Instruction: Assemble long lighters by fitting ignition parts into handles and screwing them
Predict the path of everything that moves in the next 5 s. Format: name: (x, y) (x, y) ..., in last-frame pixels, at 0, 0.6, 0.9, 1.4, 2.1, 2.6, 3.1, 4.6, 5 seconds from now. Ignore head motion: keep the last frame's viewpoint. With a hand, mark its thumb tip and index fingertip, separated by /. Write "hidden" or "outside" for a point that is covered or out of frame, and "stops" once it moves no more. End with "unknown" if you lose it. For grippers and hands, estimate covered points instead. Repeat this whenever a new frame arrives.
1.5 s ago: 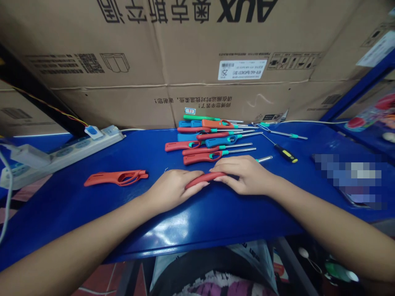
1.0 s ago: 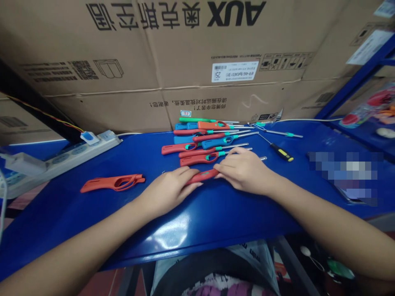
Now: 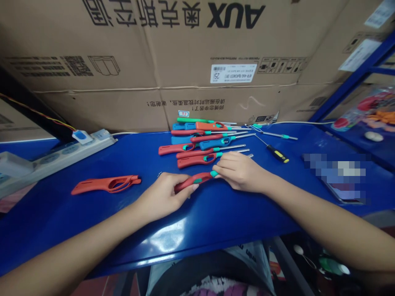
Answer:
red long lighter: (199, 178) (199, 182) (199, 186) (209, 181) (214, 180) (218, 186) (210, 191) (216, 187) (215, 185)
black and yellow screwdriver: (273, 151) (273, 151) (273, 151) (273, 151) (274, 148) (246, 122) (166, 171) (217, 155) (224, 164)
tiny silver screw: hidden hidden (160, 173) (160, 173) (160, 173) (160, 173) (160, 173) (191, 178) (213, 213)
left hand: (199, 185)/(190, 196) (201, 190)/(190, 204) (199, 192)/(187, 205) (199, 192)/(204, 177) (194, 190)/(202, 178) (192, 198)/(205, 182) (197, 200)/(205, 189) (201, 183)/(198, 167) (198, 188)/(203, 177)
right hand: (218, 173)/(214, 172) (218, 176)/(214, 177) (216, 180)/(214, 182) (226, 177)/(227, 178) (272, 154)/(272, 147) (246, 122)/(246, 116) (182, 162)/(184, 163) (227, 130)/(225, 148) (224, 136)/(227, 156)

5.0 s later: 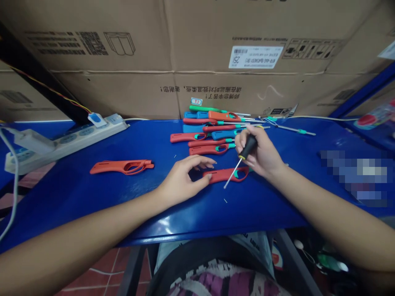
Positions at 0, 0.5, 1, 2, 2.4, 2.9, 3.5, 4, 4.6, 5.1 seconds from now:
black and yellow screwdriver: (246, 151) (245, 157) (244, 156) (245, 150) (246, 152) (233, 147) (242, 143) (232, 147) (227, 147) (227, 152)
tiny silver screw: (225, 201) (225, 201) (225, 190) (216, 181) (215, 182) (218, 181) (215, 179) (209, 177) (210, 176) (214, 177)
left hand: (211, 176)/(216, 165) (211, 181)/(220, 172) (212, 184)/(222, 173) (220, 186)/(219, 185) (219, 185)/(219, 186) (221, 187)/(222, 188) (222, 191)/(223, 177) (212, 184)/(216, 171) (213, 182)/(217, 172) (217, 187)/(216, 177)
right hand: (245, 124)/(244, 145) (235, 137)/(240, 155) (236, 134)/(239, 153) (247, 121)/(243, 143) (243, 126)/(240, 141) (219, 158)/(214, 116) (228, 151)/(234, 114) (224, 154)/(231, 125) (218, 163)/(215, 121) (216, 164)/(210, 132)

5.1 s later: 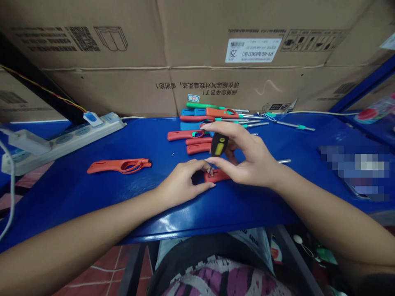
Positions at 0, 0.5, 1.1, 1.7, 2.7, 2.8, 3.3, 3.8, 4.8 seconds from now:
red long lighter: (222, 175) (230, 174) (230, 175) (231, 174) (233, 174) (232, 175) (232, 175) (227, 176) (225, 179)
black and yellow screwdriver: (217, 148) (220, 150) (223, 151) (225, 151) (220, 145) (222, 149) (225, 148) (224, 153) (233, 155)
left hand: (214, 184)/(213, 174) (218, 188)/(214, 179) (214, 186)/(215, 178) (215, 186)/(216, 177) (217, 189)/(225, 175) (216, 189)/(225, 174) (217, 189)/(225, 174) (217, 189)/(223, 176) (216, 188)/(220, 179)
right hand: (211, 162)/(204, 129) (223, 152)/(206, 128) (220, 152)/(208, 128) (221, 152)/(210, 133) (226, 141)/(205, 119) (220, 151)/(206, 130) (226, 142)/(207, 128) (219, 156)/(210, 140) (218, 168)/(214, 152)

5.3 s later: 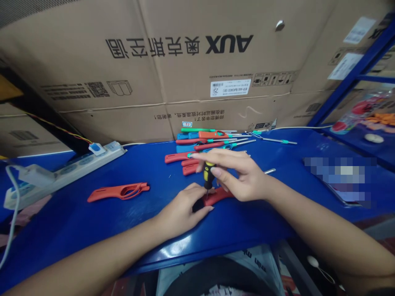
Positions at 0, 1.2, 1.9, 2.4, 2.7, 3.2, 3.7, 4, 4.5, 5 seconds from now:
red long lighter: (221, 194) (213, 199) (214, 177) (203, 121) (204, 127) stops
black and yellow screwdriver: (209, 176) (206, 180) (276, 130) (263, 155) (264, 154) (262, 158) stops
red handle shell half: (118, 192) (118, 192) (118, 192) (118, 192) (118, 192) (118, 192) (152, 204) (169, 210) (217, 184) (211, 182)
red handle shell half: (118, 195) (118, 195) (118, 195) (118, 195) (118, 195) (118, 195) (153, 208) (170, 215) (217, 188) (211, 176)
left hand: (213, 208)/(217, 196) (211, 206)/(213, 200) (198, 188)/(200, 191) (189, 126)/(194, 122) (189, 125)/(193, 124) (184, 127)/(185, 124) unknown
right hand: (214, 173)/(194, 163) (201, 187)/(192, 180) (270, 128)/(269, 133) (258, 160)/(257, 154) (261, 161)/(260, 154) (254, 146)/(255, 146) (237, 155)/(236, 158) (222, 180)/(220, 181) (229, 187)/(227, 183) (229, 171)/(228, 173)

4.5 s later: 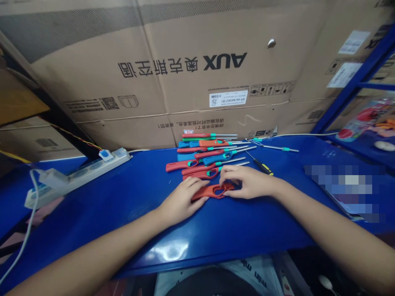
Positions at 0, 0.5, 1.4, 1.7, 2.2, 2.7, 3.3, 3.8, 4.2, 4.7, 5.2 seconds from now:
red handle shell half: (210, 191) (206, 188) (214, 206) (216, 207) (208, 205) stops
red handle shell half: (210, 194) (206, 183) (208, 185) (208, 187) stops
metal nozzle tube with wires: (281, 149) (281, 149) (281, 151) (280, 152) (250, 150) (218, 183) (215, 188) (213, 191) (213, 192) (215, 196) (217, 199)
left hand: (207, 198)/(211, 185) (205, 194)/(207, 176) (214, 216)/(216, 196) (207, 211)/(211, 204) (199, 190)/(204, 171) (199, 190)/(204, 188) (203, 195)/(205, 190) (203, 197)/(205, 194) (202, 197)/(207, 195) (205, 202)/(210, 199) (210, 204)/(213, 202)
right hand: (226, 194)/(223, 189) (226, 178)/(226, 180) (262, 148)/(259, 142) (271, 150)/(271, 150) (242, 152)/(242, 150) (220, 185)/(216, 183) (220, 191)/(214, 188) (219, 193)/(211, 192) (219, 193)/(210, 193) (215, 198)/(215, 201) (209, 204)/(230, 205)

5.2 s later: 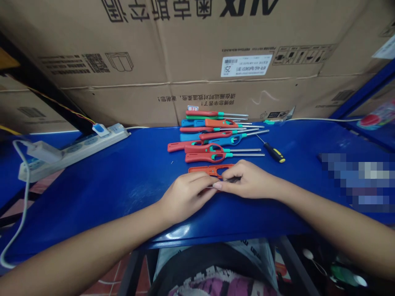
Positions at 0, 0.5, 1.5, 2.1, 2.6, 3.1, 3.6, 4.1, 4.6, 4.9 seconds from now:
metal nozzle tube with wires: (226, 183) (246, 162) (250, 179) (243, 182) (242, 185) (242, 186) (241, 187) (240, 187) (233, 179) (233, 179)
left hand: (217, 187)/(219, 186) (210, 163)/(213, 174) (211, 182)/(214, 180) (210, 182)/(215, 182) (209, 182)/(214, 182) (211, 192)/(214, 183) (212, 193)/(213, 184) (212, 193)/(213, 184) (209, 189)/(211, 180) (208, 189)/(210, 182)
right hand: (215, 187)/(238, 189) (234, 167)/(253, 170) (246, 182)/(246, 183) (247, 180)/(247, 186) (246, 182)/(250, 191) (246, 185)/(250, 193) (250, 183)/(253, 193) (254, 185)/(254, 195) unknown

